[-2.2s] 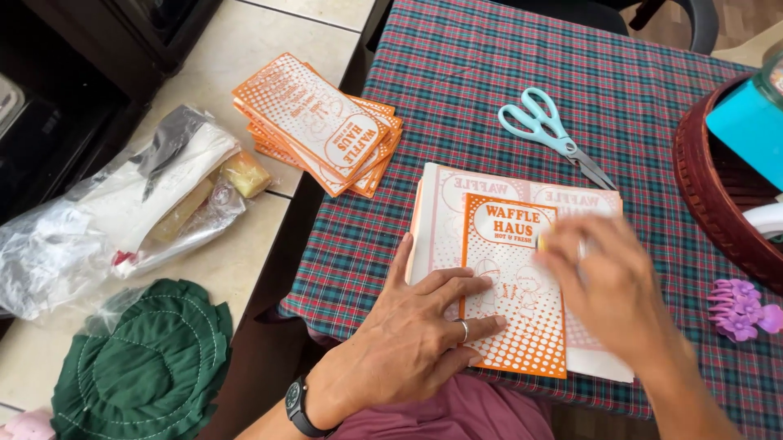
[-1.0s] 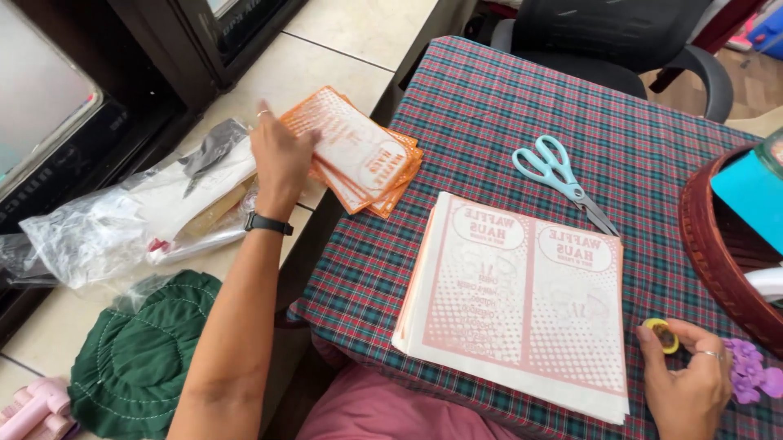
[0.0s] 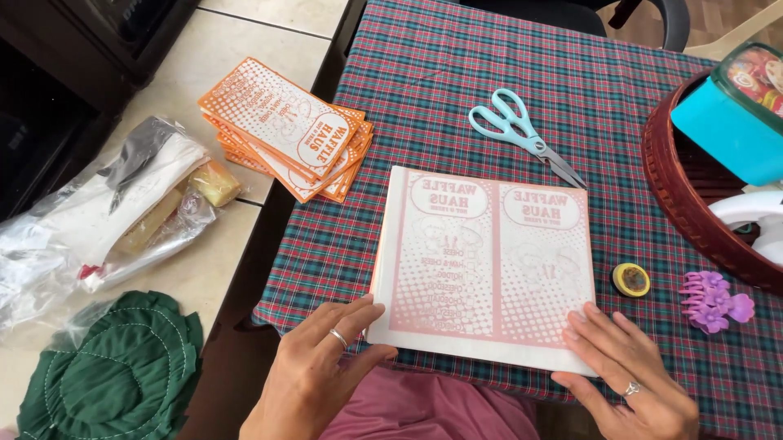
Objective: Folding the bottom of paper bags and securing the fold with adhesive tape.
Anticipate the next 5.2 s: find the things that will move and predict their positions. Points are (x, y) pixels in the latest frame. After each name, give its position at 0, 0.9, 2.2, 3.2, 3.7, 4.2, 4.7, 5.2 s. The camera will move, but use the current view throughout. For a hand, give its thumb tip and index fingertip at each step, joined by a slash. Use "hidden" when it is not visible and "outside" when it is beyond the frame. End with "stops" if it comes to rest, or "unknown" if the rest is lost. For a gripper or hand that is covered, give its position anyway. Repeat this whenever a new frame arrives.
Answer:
left hand: (394, 351)/(378, 309) (399, 349)/(379, 301) (513, 385)/(516, 304) (401, 358)/(364, 295) (392, 346)/(377, 323) stops
right hand: (555, 374)/(566, 334) (520, 238)/(535, 178) (557, 208)/(567, 175) (591, 326)/(605, 263) (566, 368)/(587, 341) (565, 371)/(585, 343) (567, 366)/(586, 345) (571, 378)/(583, 349)

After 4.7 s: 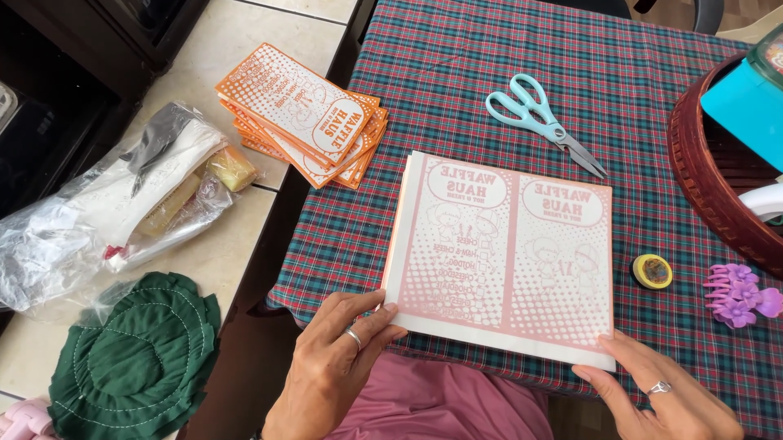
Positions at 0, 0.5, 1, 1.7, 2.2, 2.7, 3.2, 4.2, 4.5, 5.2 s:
left hand: (400, 328)/(393, 310) (402, 327)/(393, 311) (400, 329)/(396, 311) (415, 330)/(399, 311) (450, 333)/(449, 326) (455, 334)/(448, 322) (457, 326)/(445, 321) (454, 307)/(437, 323) (458, 319)/(442, 320) (420, 342)/(416, 304)
right hand: (584, 356)/(604, 336) (587, 369)/(601, 340) (593, 362)/(601, 347) (604, 360)/(602, 344) (598, 363)/(603, 345) (592, 369)/(604, 346) (513, 352)/(523, 329) (516, 337)/(518, 325) (522, 326)/(520, 324) (491, 327)/(491, 325)

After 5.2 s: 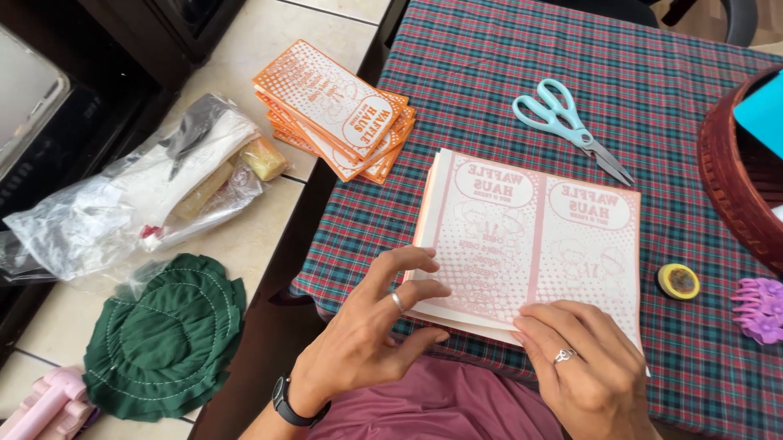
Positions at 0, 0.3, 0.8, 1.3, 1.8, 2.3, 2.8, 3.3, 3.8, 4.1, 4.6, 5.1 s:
left hand: (447, 331)/(445, 293) (425, 320)/(420, 289) (423, 312)/(414, 299) (421, 296)/(416, 280) (427, 304)/(416, 298) (427, 307)/(414, 305) (429, 294)/(421, 300) (430, 292)/(420, 304) (426, 290)/(403, 281) (429, 300)/(458, 300) (447, 344)/(462, 305) (459, 348)/(505, 318)
right hand: (518, 321)/(518, 319) (514, 322)/(515, 319) (516, 321)/(515, 318) (516, 319)/(518, 314) (517, 326)/(518, 323) (520, 332)/(522, 324) (525, 330)/(531, 329) (524, 329)/(527, 327) (524, 331)/(526, 327) (523, 330)/(526, 328) (525, 330)/(531, 328) (540, 332)/(543, 326)

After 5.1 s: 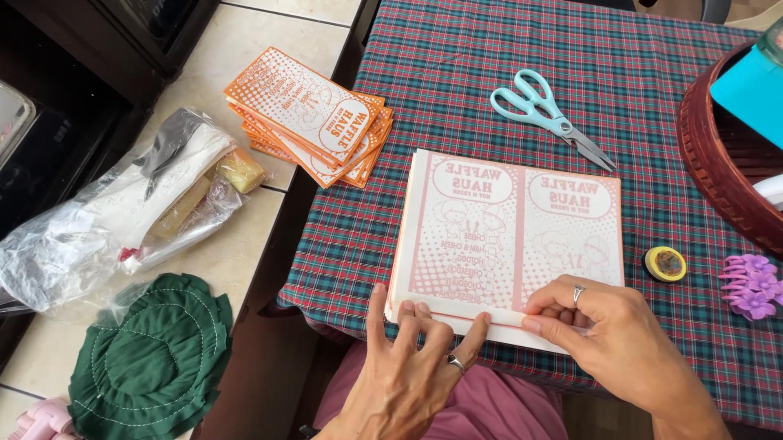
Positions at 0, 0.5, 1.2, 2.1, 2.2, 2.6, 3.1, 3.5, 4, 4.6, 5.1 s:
small yellow tape roll: (666, 263) (666, 263) (666, 263) (666, 263) (666, 263) (666, 263) (675, 264) (557, 334) (556, 339) (614, 342) (529, 330)
left hand: (442, 349)/(486, 316) (452, 342)/(500, 313) (465, 343)/(526, 318) (461, 337)/(528, 316) (459, 336)/(527, 316) (459, 338)/(527, 316) (465, 345)/(526, 320) (469, 348)/(522, 318) (469, 349)/(521, 318) (470, 346)/(523, 315) (440, 346)/(475, 314)
right hand: (525, 326)/(528, 320) (523, 327)/(529, 319) (555, 333)/(553, 323) (580, 333)/(592, 322) (584, 333)/(594, 320) (638, 340)/(642, 321) (651, 274)/(669, 262) (551, 351)/(552, 329) (552, 356)/(555, 331) (594, 353)/(601, 334) (523, 345)/(524, 329)

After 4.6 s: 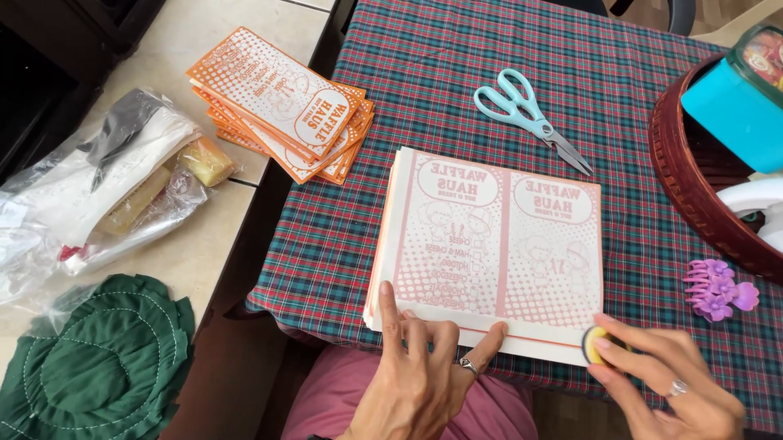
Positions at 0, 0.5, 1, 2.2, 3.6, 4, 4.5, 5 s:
small yellow tape roll: (597, 345) (515, 335) (464, 323) (381, 291) (429, 308) (472, 330) (456, 322) (471, 330)
left hand: (455, 351)/(509, 319) (426, 352)/(461, 318) (428, 351)/(459, 315) (381, 304)/(382, 299) (419, 344)/(434, 324) (465, 356)/(459, 345) (458, 347)/(451, 338) (453, 364)/(468, 345)
right hand: (578, 356)/(586, 337) (509, 350)/(511, 333) (447, 341)/(466, 302) (478, 339)/(486, 325) (481, 337)/(484, 326) (490, 336)/(487, 327) stops

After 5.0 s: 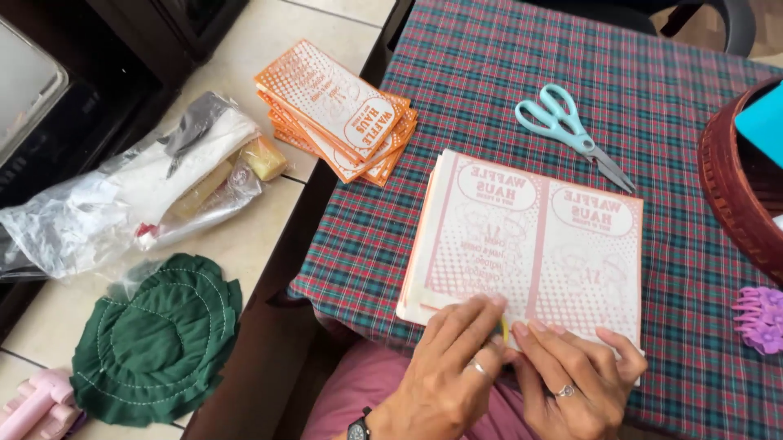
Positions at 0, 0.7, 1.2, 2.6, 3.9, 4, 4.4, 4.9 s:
small yellow tape roll: (502, 329) (381, 252) stops
unfolded pale Waffle Haus bag sheet: (533, 254) (538, 246) (539, 251) (509, 245) (520, 229) stops
left hand: (484, 356)/(499, 340) (388, 276)/(399, 272) (436, 313)/(424, 314) (510, 333)/(517, 311) (586, 324)/(559, 327) (582, 322)/(557, 327) (576, 321)/(556, 319) (574, 321)/(553, 316)
right hand: (517, 336)/(517, 324) (501, 352)/(516, 325) (504, 347)/(514, 325) (603, 304)/(592, 296) (611, 348)/(614, 331) (614, 344)/(615, 336) (607, 336)/(609, 342) (600, 339)/(609, 344)

